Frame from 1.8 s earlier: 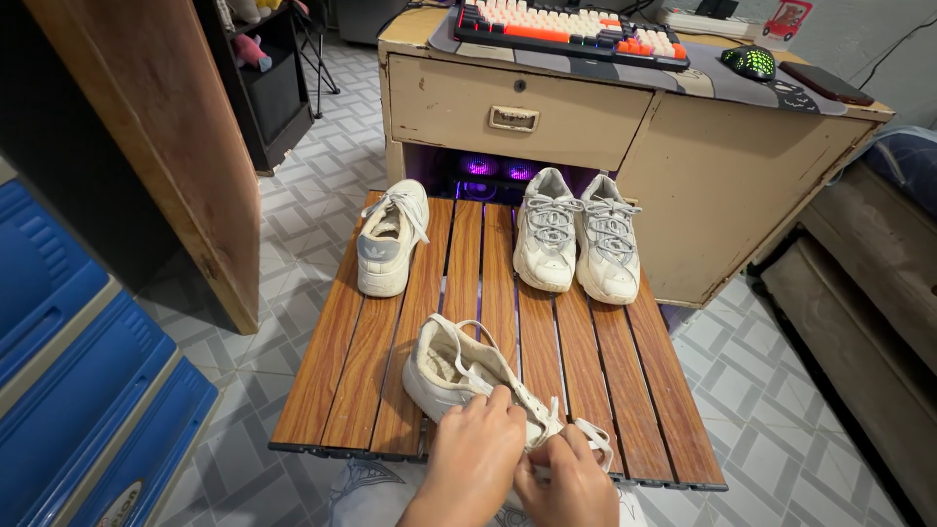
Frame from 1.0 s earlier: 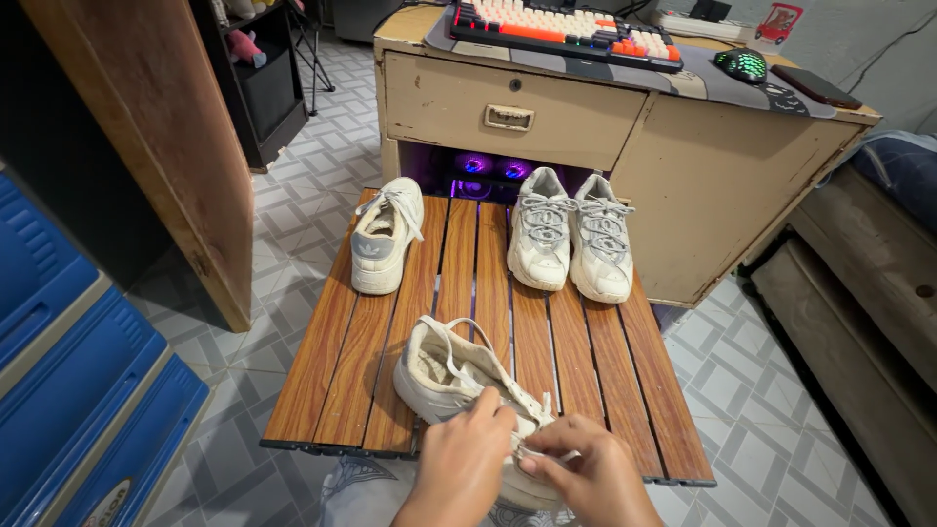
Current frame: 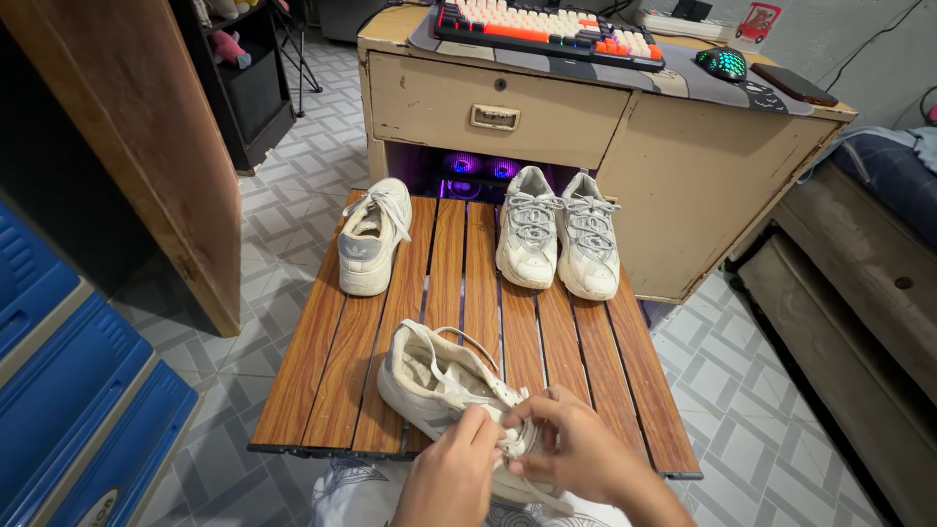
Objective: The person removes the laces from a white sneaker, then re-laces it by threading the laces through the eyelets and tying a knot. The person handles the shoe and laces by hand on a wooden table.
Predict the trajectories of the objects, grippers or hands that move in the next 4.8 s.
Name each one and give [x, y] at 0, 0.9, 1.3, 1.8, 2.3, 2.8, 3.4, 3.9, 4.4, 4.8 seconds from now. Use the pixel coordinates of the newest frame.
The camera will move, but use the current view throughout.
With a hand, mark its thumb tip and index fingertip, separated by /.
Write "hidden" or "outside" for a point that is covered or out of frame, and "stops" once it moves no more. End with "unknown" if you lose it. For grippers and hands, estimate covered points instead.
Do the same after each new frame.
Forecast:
white sneaker with gray stripes: [461, 401] [472, 361] [485, 396] [499, 413] [496, 400] [486, 403] [484, 399] [480, 376] [486, 390] [483, 388]
white shoelace: [501, 422] [493, 371] [483, 339] [523, 425] [553, 382] [486, 373] [401, 330] [430, 352] [453, 358] [456, 359]
left hand: [498, 456]/[496, 438] [505, 399]/[492, 411] [446, 236]/[431, 241] [495, 348]/[491, 283] [506, 392]/[497, 382] [448, 324]/[454, 318] [350, 251]/[322, 221] [516, 427]/[514, 418] [533, 433]/[520, 413] [528, 404]/[523, 411]
right hand: [516, 474]/[510, 428] [508, 470]/[521, 415] [502, 482]/[518, 419] [571, 444]/[567, 416] [586, 396]/[590, 366] [503, 471]/[550, 405] [517, 478]/[562, 413] stops

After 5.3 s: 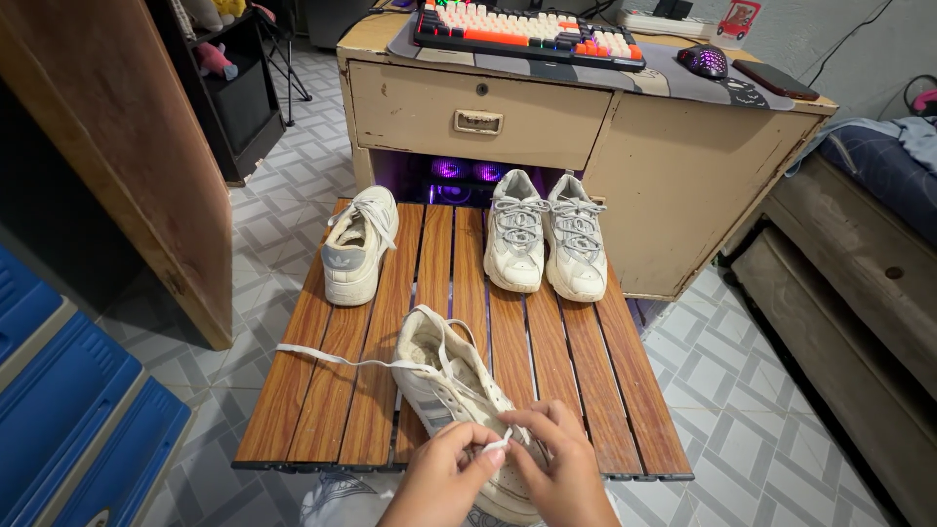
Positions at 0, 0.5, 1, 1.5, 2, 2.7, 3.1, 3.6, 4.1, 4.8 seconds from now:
white shoelace: [490, 436] [508, 434] [489, 423] [486, 438] [496, 442] [494, 442] [493, 449] [485, 453] [465, 434] [399, 362]
left hand: [497, 454]/[494, 449] [503, 460]/[497, 429] [480, 435]/[485, 430] [495, 464]/[480, 448] [498, 461]/[491, 440] [484, 454]/[475, 448] [479, 456]/[482, 460] [451, 454]/[468, 466] [447, 447]/[456, 446] [452, 465]/[453, 454]
right hand: [512, 447]/[510, 421] [523, 427]/[521, 414] [510, 440]/[515, 405] [513, 445]/[515, 412] [512, 437]/[514, 423] [514, 445]/[518, 422] [502, 465]/[491, 434] [505, 461]/[505, 452] [489, 443]/[472, 425] [450, 408]/[479, 399]

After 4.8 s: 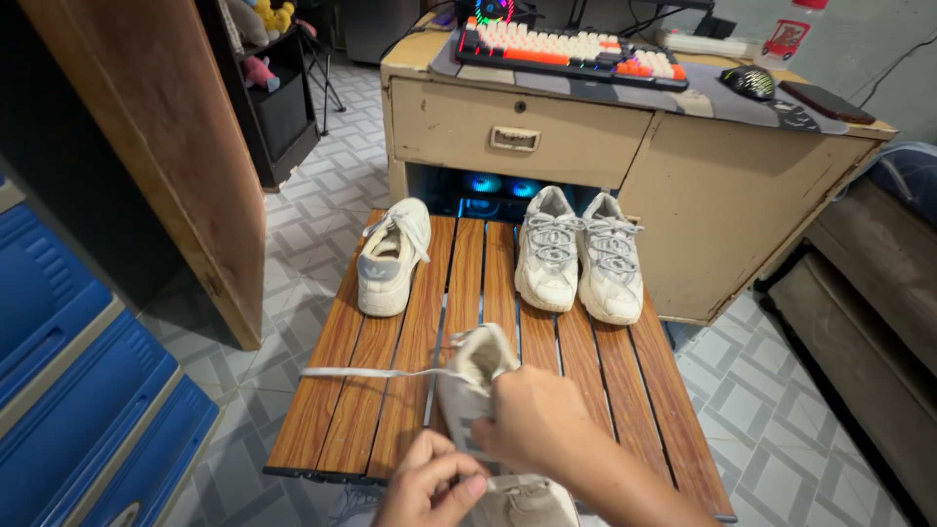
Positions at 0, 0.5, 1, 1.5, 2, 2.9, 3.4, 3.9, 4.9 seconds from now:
white sneaker with gray stripes: [480, 410] [488, 451] [496, 463] [501, 468] [501, 464] [505, 460] [508, 463] [517, 461] [512, 468]
white shoelace: [432, 375] [453, 388] [454, 390] [461, 386] [462, 386] [460, 387] [461, 395] [471, 392] [469, 391]
left hand: [481, 483]/[482, 472] [450, 466]/[456, 465] [443, 489]/[450, 487] [443, 482]/[453, 488] [439, 483]/[452, 479] [446, 488]/[457, 485] [442, 492]/[451, 487] [444, 494]/[456, 491] [453, 492]/[462, 488]
right hand: [483, 425]/[513, 418] [503, 472]/[493, 467] [493, 517]/[489, 494] [498, 494]/[500, 473] [488, 499]/[487, 475] [499, 509]/[494, 475] [487, 503]/[476, 489] [490, 517]/[494, 478] [487, 502]/[476, 484]

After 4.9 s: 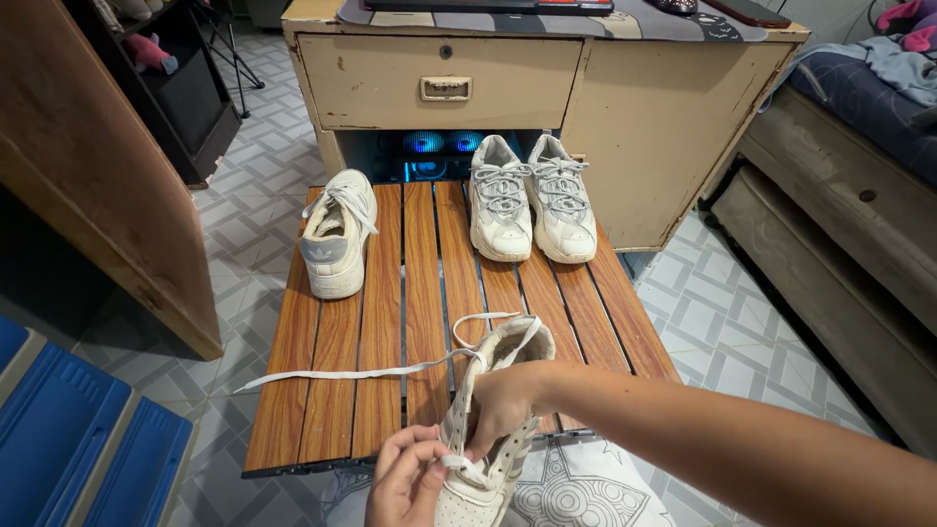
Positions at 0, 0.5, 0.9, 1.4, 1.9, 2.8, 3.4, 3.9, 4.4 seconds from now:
white sneaker with gray stripes: [490, 427] [488, 429] [487, 429] [488, 433] [485, 427] [474, 407] stops
white shoelace: [439, 360] [441, 360] [440, 359] [441, 364] [440, 368] [485, 309] [471, 304] [464, 288] [506, 240]
left hand: [439, 461]/[447, 455] [444, 469]/[447, 456] [462, 470]/[439, 455] [458, 479]/[443, 464] [453, 475]/[440, 461] [467, 307]/[471, 326] [504, 229]/[502, 242] [508, 192]/[515, 198] [446, 230]/[475, 264]
right hand: [471, 464]/[459, 449] [466, 457]/[467, 421] [469, 456]/[458, 436] [477, 469]/[472, 438] [485, 438]/[486, 421] [523, 280]/[545, 293] [502, 303]/[518, 301] [477, 235]/[454, 250] [505, 87]/[476, 93]

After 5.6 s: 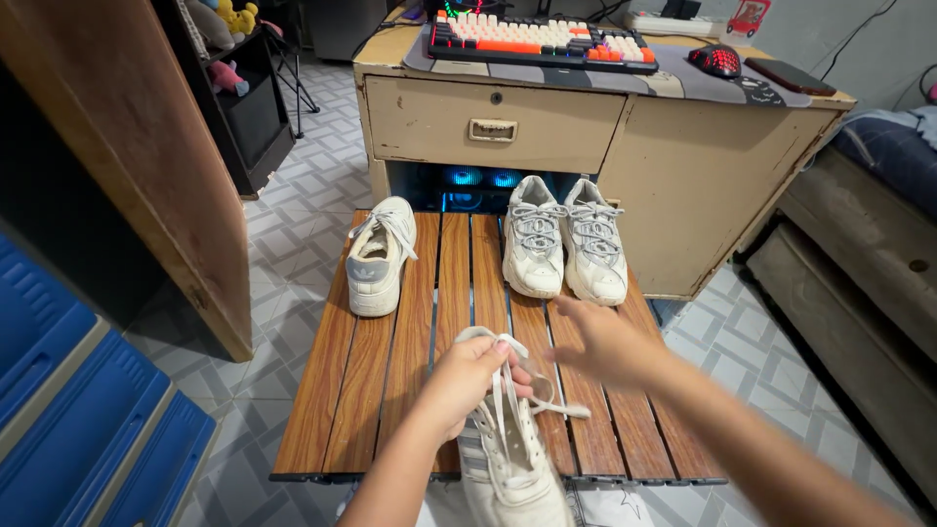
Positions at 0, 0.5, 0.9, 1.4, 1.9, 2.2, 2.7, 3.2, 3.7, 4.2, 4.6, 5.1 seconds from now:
white sneaker with gray stripes: [508, 446] [510, 435] [511, 435] [511, 440] [494, 437] [502, 445] [486, 426] [494, 427] stops
white shoelace: [507, 384] [517, 393] [534, 393] [533, 391] [539, 384] [522, 392] [516, 395] [533, 382] [542, 374] [530, 371] [513, 373] [479, 383]
left hand: [502, 342]/[518, 361] [499, 328]/[513, 345] [535, 353]/[546, 371] [533, 342]/[544, 355] [566, 337]/[574, 347] [505, 372]/[490, 328] [505, 462]/[491, 458] [525, 471]/[506, 457] [519, 450]/[506, 452] [522, 428]/[513, 438] [519, 442]/[506, 446] [533, 485]/[503, 477]
right hand: [550, 350]/[552, 303] [528, 490]/[552, 417] [528, 497]/[546, 415] [526, 496]/[551, 411] [509, 459]/[517, 438] [508, 445]/[503, 442] [534, 365]/[530, 380] [550, 318]/[540, 326] [558, 311]/[549, 313] [559, 306]/[549, 314] [501, 309]/[485, 305] [493, 419]/[466, 411]

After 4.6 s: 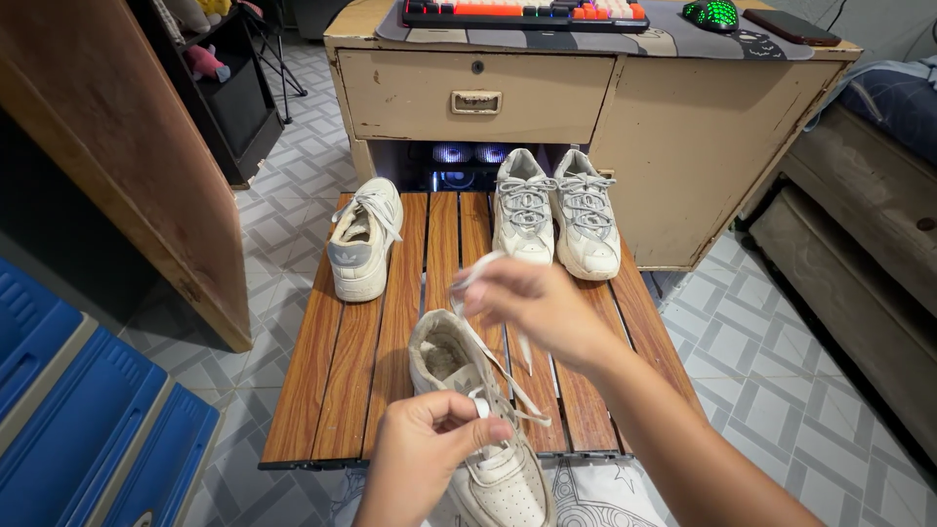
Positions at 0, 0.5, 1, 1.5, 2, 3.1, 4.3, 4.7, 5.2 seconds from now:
white sneaker with gray stripes: [477, 419] [477, 419] [468, 417] [430, 432] stops
white shoelace: [495, 359] [463, 370] [459, 395] [460, 404] [497, 381] [463, 271] [562, 333] [596, 393] [574, 443]
left hand: [503, 430]/[492, 434] [520, 473]/[490, 465] [480, 430]/[467, 435] [463, 436]/[465, 416] [527, 520]/[526, 516] [401, 179]/[423, 193] [588, 407]/[571, 411] [558, 448]/[550, 460] [497, 434]/[500, 430]
right hand: [478, 291]/[463, 288] [470, 409]/[445, 401] [497, 457]/[512, 405] [498, 391]/[493, 407] [459, 309]/[465, 321] [541, 366]/[519, 385] [596, 342]/[580, 315] [666, 306]/[656, 286] [586, 400]/[575, 377]

